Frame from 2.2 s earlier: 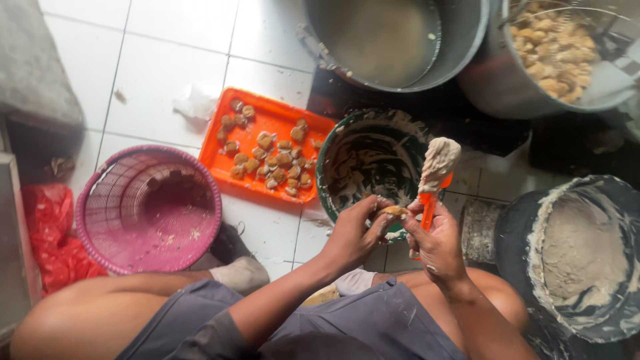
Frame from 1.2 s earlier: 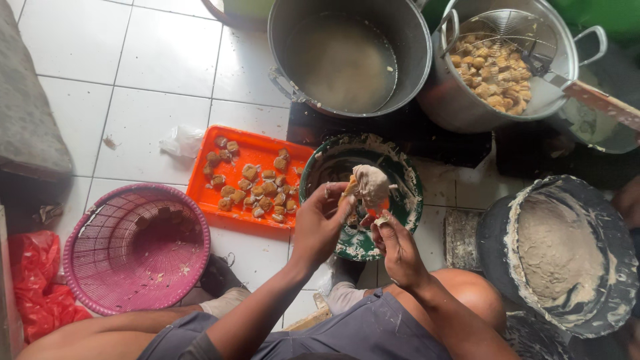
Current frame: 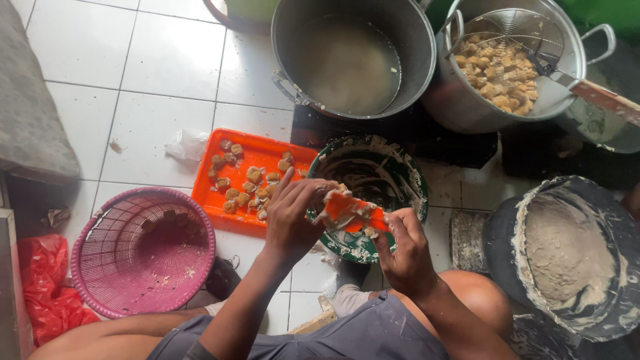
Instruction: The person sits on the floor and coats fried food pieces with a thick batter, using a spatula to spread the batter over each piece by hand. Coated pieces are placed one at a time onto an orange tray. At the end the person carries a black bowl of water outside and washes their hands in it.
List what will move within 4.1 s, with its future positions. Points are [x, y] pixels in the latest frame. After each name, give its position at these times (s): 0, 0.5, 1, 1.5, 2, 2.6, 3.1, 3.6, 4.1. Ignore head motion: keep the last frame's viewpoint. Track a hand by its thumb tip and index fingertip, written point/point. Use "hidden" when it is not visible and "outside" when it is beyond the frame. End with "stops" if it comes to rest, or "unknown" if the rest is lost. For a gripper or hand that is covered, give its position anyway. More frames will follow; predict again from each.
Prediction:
orange plastic spatula: [358, 213] [388, 198] [402, 191] [396, 190] [398, 193] [397, 190] [373, 199] [367, 200] [370, 190]
fried tofu piece: [335, 192] [294, 204] [249, 176] stops
fried tofu piece: hidden hidden hidden hidden hidden [161, 211] [329, 233] [338, 236] [341, 235]
left hand: [331, 206]/[330, 185] [299, 210]/[299, 204] [250, 191]/[239, 173] [194, 241]/[182, 237] [202, 232]/[184, 231] [167, 214]/[156, 210] [327, 239]/[345, 226] [333, 245]/[335, 228] [331, 240]/[339, 232]
right hand: [374, 230]/[383, 220] [400, 217]/[381, 230] [410, 209]/[396, 220] [404, 205]/[393, 217] [407, 208]/[396, 221] [405, 211]/[393, 222] [353, 239]/[352, 232] [346, 248]/[346, 238] [353, 234]/[350, 227]

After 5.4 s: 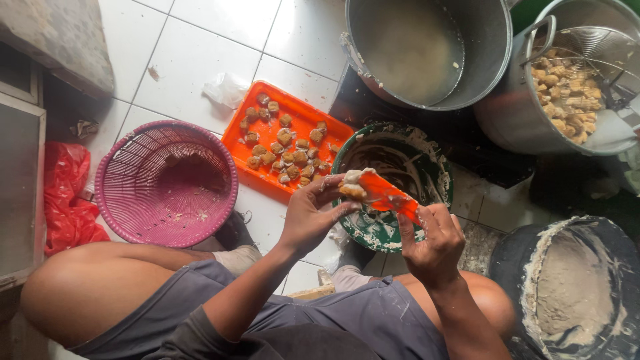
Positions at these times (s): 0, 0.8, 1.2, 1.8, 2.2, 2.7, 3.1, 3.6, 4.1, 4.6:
orange plastic spatula: [391, 198] [403, 185] [412, 186] [390, 203] [358, 195] [351, 189] [359, 227] [355, 184] [412, 190] [429, 210]
fried tofu piece: [352, 188] [311, 180] [291, 150] hidden hidden hidden hidden hidden hidden hidden
left hand: [354, 208]/[353, 177] [315, 189]/[313, 178] [300, 149]/[278, 135] [341, 213]/[335, 202] [331, 217]/[329, 205] [332, 219]/[331, 209] [334, 219]/[333, 209] [338, 218]/[334, 205] [201, 152]/[195, 144] [186, 176]/[175, 162]
right hand: [399, 213]/[412, 211] [413, 205]/[399, 209] [415, 207]/[396, 216] [393, 213]/[396, 214] [351, 207]/[354, 210] [347, 195]/[346, 203] [355, 239]/[355, 238] [355, 190]/[355, 200] [422, 207]/[416, 204] [437, 224]/[429, 236]

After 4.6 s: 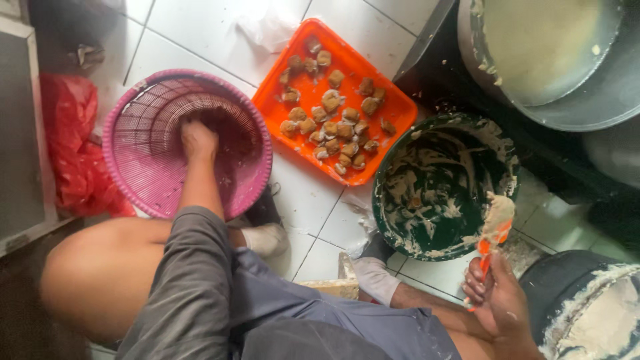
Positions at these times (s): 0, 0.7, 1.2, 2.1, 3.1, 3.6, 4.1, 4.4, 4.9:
orange plastic spatula: [493, 232] [505, 237] [521, 251] [487, 249] [464, 272] [498, 247] [502, 232] [428, 201] [417, 194]
fried tofu piece: hidden [398, 190] [468, 268] [478, 254] [478, 258] [333, 170] [341, 175] stops
left hand: [210, 124]/[198, 105] [384, 184]/[387, 178] [452, 272]/[458, 263] [460, 255]/[467, 228] [451, 247]/[472, 241] [340, 165]/[334, 160] [351, 173]/[345, 150] [377, 205]/[369, 178] [364, 195]/[361, 172]
right hand: [498, 252]/[484, 262] [462, 264]/[469, 258] [464, 273]/[474, 267] [488, 281]/[458, 266] [481, 299]/[488, 285] [494, 276]/[472, 260] [499, 260]/[480, 255] [432, 217]/[433, 212] [413, 204]/[414, 204]

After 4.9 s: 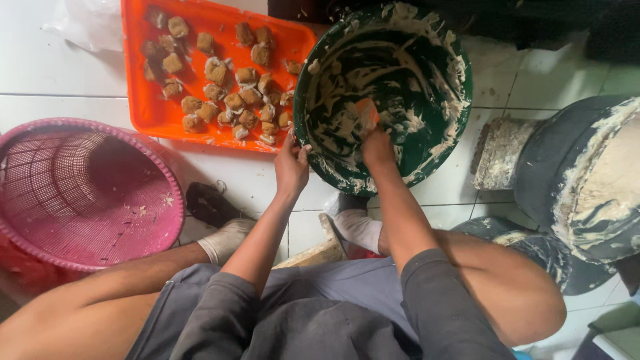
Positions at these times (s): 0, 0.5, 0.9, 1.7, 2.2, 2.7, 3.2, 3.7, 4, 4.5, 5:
orange plastic spatula: [368, 117] [324, 134] [358, 104] [322, 134] [395, 104] [464, 116] [496, 125] [480, 148] [490, 153] [480, 151] [442, 170]
fried tofu piece: hidden hidden hidden hidden hidden hidden hidden [427, 199] [419, 187] [415, 198] [385, 155]
left hand: [308, 147]/[294, 124] [305, 147]/[294, 126] [330, 183]/[319, 163] [309, 139]/[304, 123] [191, 130]/[175, 117] [176, 157]/[159, 143] [123, 143]/[109, 143] [430, 218]/[442, 202] [432, 219]/[427, 187] [407, 205]/[416, 195] [370, 176]/[378, 165]
right hand: [366, 131]/[370, 129] [324, 151]/[321, 160] [350, 119]/[344, 111] [317, 140]/[320, 157] [399, 121]/[396, 119] [471, 152]/[458, 148] [489, 159]/[474, 161] [427, 196]/[434, 185] [428, 201]/[437, 187] [435, 205]/[435, 197] [443, 204]/[412, 208]

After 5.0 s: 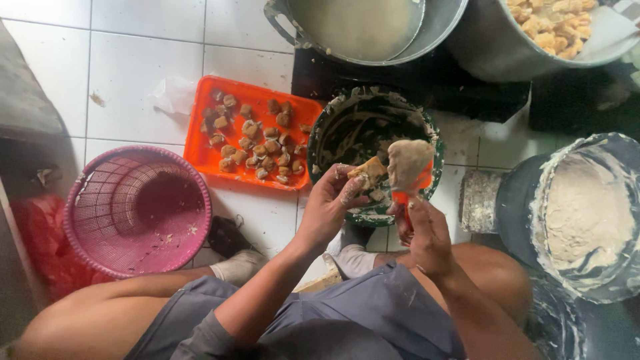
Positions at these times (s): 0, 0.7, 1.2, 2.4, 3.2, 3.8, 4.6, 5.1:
orange plastic spatula: [408, 176] [398, 178] [369, 194] [416, 164] [400, 161] [393, 162] [326, 186] [348, 170]
fried tofu piece: [369, 173] [361, 174] [336, 176] [213, 141] [230, 131] stops
left hand: [358, 181]/[364, 176] [362, 199]/[362, 168] [341, 184]/[341, 164] [224, 144]/[193, 137] [328, 201]/[325, 198] [316, 185]/[312, 173] [313, 184]/[309, 171] [309, 191]/[300, 174]
right hand: [412, 201]/[392, 209] [413, 199]/[421, 191] [388, 212]/[388, 205] [426, 190]/[401, 204] [396, 169]/[393, 167] [376, 163]/[382, 161] [322, 189]/[322, 201] [342, 178]/[342, 179]

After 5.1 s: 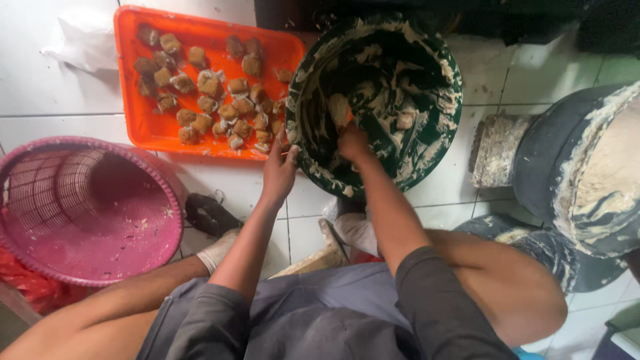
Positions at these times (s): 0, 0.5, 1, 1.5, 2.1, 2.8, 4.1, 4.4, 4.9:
orange plastic spatula: [342, 113] [317, 96] [403, 88] [451, 123] [459, 128] [456, 150] [433, 183] [431, 187] [400, 199]
fried tofu piece: hidden hidden hidden hidden [111, 165] [419, 198] [395, 216] [388, 201] [383, 182]
left hand: [296, 150]/[283, 128] [298, 143]/[290, 125] [181, 153]/[156, 135] [114, 167]/[113, 169] [107, 154]/[102, 162] [411, 214]/[404, 207] [381, 232]/[397, 184] [388, 222]/[387, 180] [365, 194]/[373, 182]
right hand: [335, 124]/[336, 124] [308, 88]/[304, 101] [409, 105]/[400, 101] [467, 144]/[445, 158] [470, 153]/[448, 164] [419, 204]/[421, 186] [451, 211]/[454, 189] [452, 210]/[472, 197] [421, 228]/[423, 209]

